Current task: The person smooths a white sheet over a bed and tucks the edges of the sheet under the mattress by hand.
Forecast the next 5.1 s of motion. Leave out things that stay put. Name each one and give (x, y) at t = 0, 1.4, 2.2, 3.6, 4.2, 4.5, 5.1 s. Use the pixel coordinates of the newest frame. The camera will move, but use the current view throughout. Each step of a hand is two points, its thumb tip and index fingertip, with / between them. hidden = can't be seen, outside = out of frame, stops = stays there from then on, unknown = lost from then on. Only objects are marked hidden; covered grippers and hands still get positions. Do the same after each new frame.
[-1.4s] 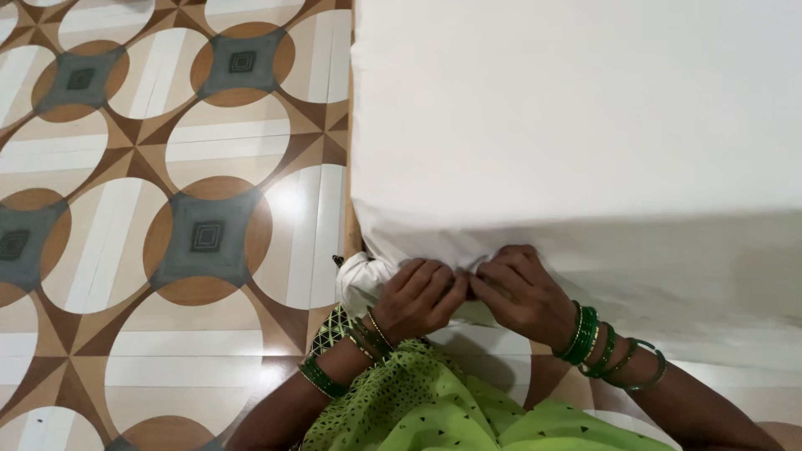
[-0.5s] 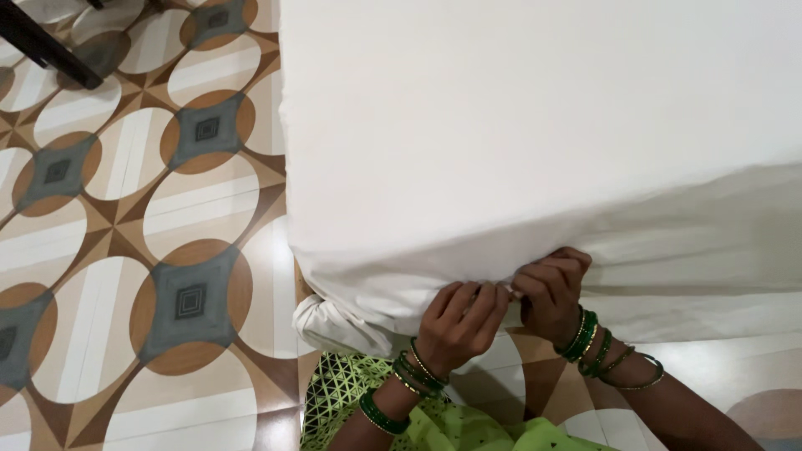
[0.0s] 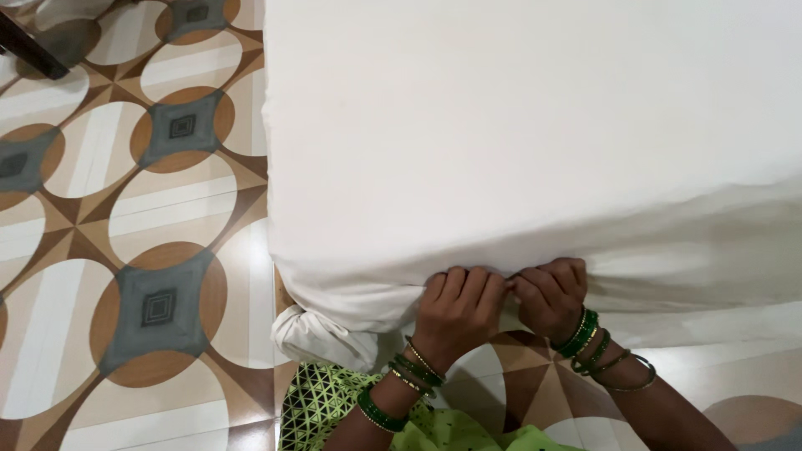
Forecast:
white bed sheet: (529, 163) (524, 147) (504, 165) (493, 170) (488, 164) (491, 168) (482, 170)
left hand: (500, 279)/(487, 286) (503, 289)/(495, 285) (450, 289)/(443, 283) (449, 304)/(446, 300) (453, 307)/(439, 300) (407, 282)/(404, 275) (413, 284)/(414, 266)
right hand: (511, 276)/(518, 280) (506, 288)/(515, 277) (497, 273)/(502, 273) (480, 292)/(483, 288) (470, 287)/(470, 271) (451, 324)/(456, 278) (474, 265)/(452, 254)

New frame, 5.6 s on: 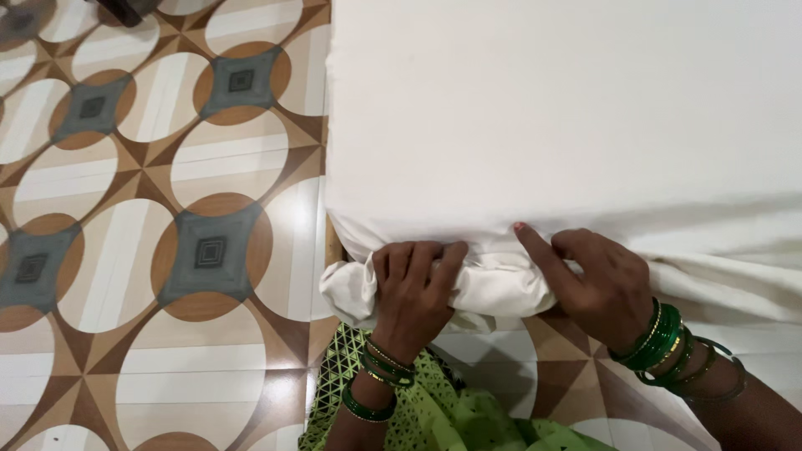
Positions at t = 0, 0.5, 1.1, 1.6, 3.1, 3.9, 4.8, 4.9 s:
white bed sheet: (564, 150) (558, 140) (553, 142) (556, 140) (565, 136) (547, 127) (590, 137) (594, 132)
left hand: (446, 273)/(459, 246) (398, 245)/(404, 222) (431, 265)/(428, 243) (426, 270)/(426, 266) (388, 283)/(382, 259) (408, 273)/(395, 268) (465, 280)/(480, 262) (482, 279)/(489, 267)
right hand: (522, 286)/(525, 230) (529, 220)/(521, 210) (514, 256)/(509, 247) (511, 251)/(502, 246) (495, 266)/(480, 246) (445, 279)/(435, 265) (522, 294)/(549, 256) (545, 290)/(581, 240)

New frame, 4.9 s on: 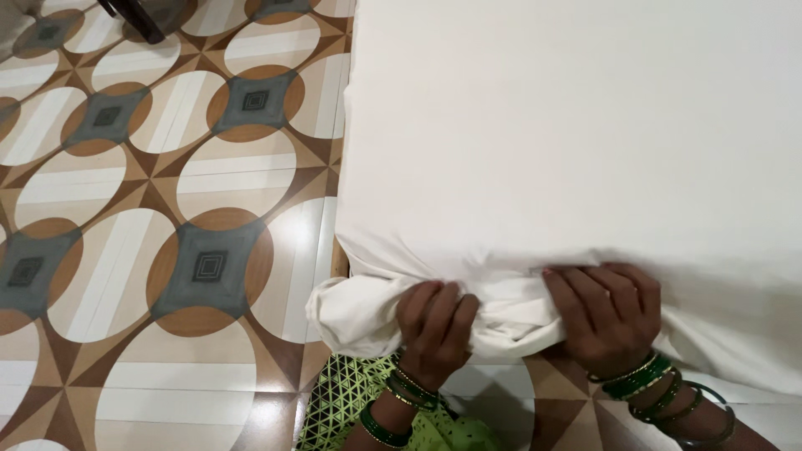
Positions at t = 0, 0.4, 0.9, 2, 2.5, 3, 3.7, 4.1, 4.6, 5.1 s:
white bed sheet: (571, 173) (576, 178) (566, 197) (650, 176) (682, 173) (673, 174) (565, 187) (537, 179) (637, 176) (733, 205)
left hand: (463, 304)/(470, 293) (482, 302)/(479, 278) (483, 293)/(480, 266) (585, 288)/(575, 294) (596, 283)/(590, 293) (599, 286)/(600, 285) (549, 287)/(528, 305) (516, 309)/(507, 319) (554, 303)/(562, 294) (557, 297)/(576, 274)
right hand: (521, 319)/(557, 273) (537, 311)/(560, 290) (522, 326)/(561, 273) (584, 314)/(593, 294) (595, 313)/(615, 289) (585, 319)/(612, 288) (573, 308)/(574, 300) (553, 315)/(557, 307) (570, 295)/(574, 290) (594, 298)/(591, 286)

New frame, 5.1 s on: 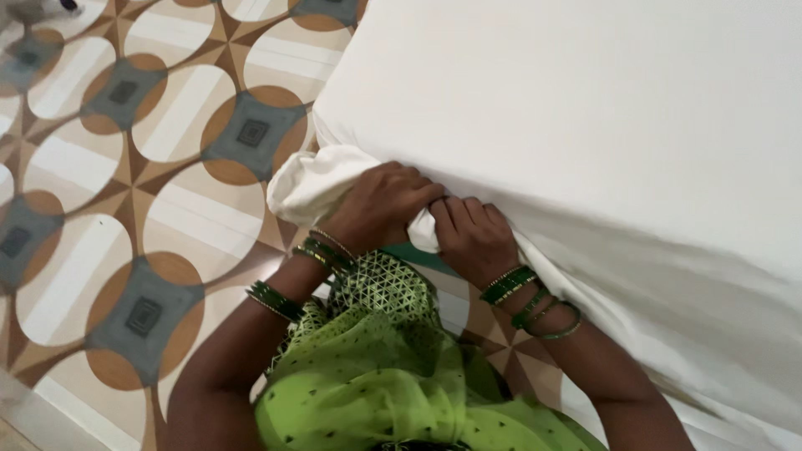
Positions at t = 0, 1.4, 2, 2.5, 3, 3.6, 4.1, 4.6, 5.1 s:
white bed sheet: (583, 157) (447, 102) (459, 114) (467, 88) (504, 92) (574, 88) (587, 107) (580, 111) (624, 101)
left hand: (419, 211)/(437, 194) (365, 172)/(360, 171) (306, 169)/(305, 153) (338, 178)/(334, 165) (341, 177)/(334, 161) (438, 183)/(435, 183) (448, 187)/(445, 184) (481, 229)/(491, 186) (501, 200)/(489, 200)
right hand: (444, 217)/(442, 205) (368, 207)/(415, 192) (358, 192)/(378, 167) (363, 176)/(361, 172) (360, 173)/(361, 165) (470, 196)/(461, 183) (468, 208)/(468, 185) (502, 221)/(515, 192) (507, 226)/(517, 207)

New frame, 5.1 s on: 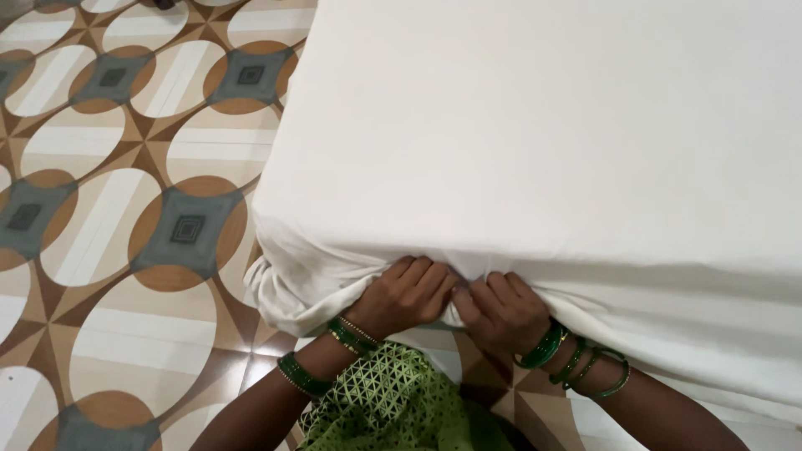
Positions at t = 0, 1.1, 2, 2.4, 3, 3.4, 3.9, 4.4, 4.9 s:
white bed sheet: (539, 175) (528, 180) (534, 174) (523, 175) (518, 171) (522, 180) (530, 180) (528, 180) (516, 174)
left hand: (445, 275)/(434, 277) (484, 278)/(478, 276) (484, 277)/(485, 270) (494, 268)/(492, 259) (504, 281)/(483, 282) (494, 273)/(487, 271) (488, 263)/(477, 272) (490, 269)/(485, 268) (527, 270)/(520, 271)
right hand: (454, 305)/(460, 287) (494, 326)/(514, 283) (500, 315)/(524, 273) (524, 294)/(523, 273) (517, 293)/(525, 279) (507, 298)/(527, 268) (566, 277)/(577, 277) (564, 275)/(582, 280) (559, 277)/(561, 280)

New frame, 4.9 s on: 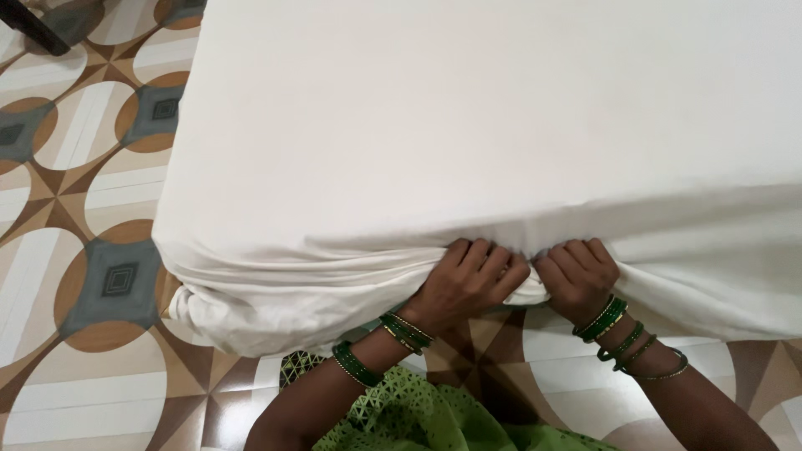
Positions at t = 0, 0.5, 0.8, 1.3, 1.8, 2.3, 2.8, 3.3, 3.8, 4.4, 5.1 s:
white bed sheet: (484, 165) (479, 161) (489, 164) (491, 159) (483, 165) (502, 168) (492, 160) (486, 165) (502, 167) (490, 171) (511, 172)
left hand: (510, 258)/(504, 259) (512, 258)/(502, 267) (523, 262)/(517, 260) (515, 270)/(496, 266) (519, 265)/(500, 262) (451, 261)/(451, 252) (466, 265)/(455, 275) (466, 255)/(453, 267) (412, 278)/(414, 264) (434, 273)/(424, 287) (463, 290)/(457, 269)
right hand: (541, 259)/(544, 261) (545, 257)/(549, 263) (547, 253)/(540, 246) (528, 251)/(525, 246) (531, 249)/(526, 242) (494, 285)/(499, 246) (508, 272)/(505, 269) (493, 274)/(500, 259) (480, 284)/(475, 261) (481, 283)/(485, 275) (450, 307)/(468, 256)

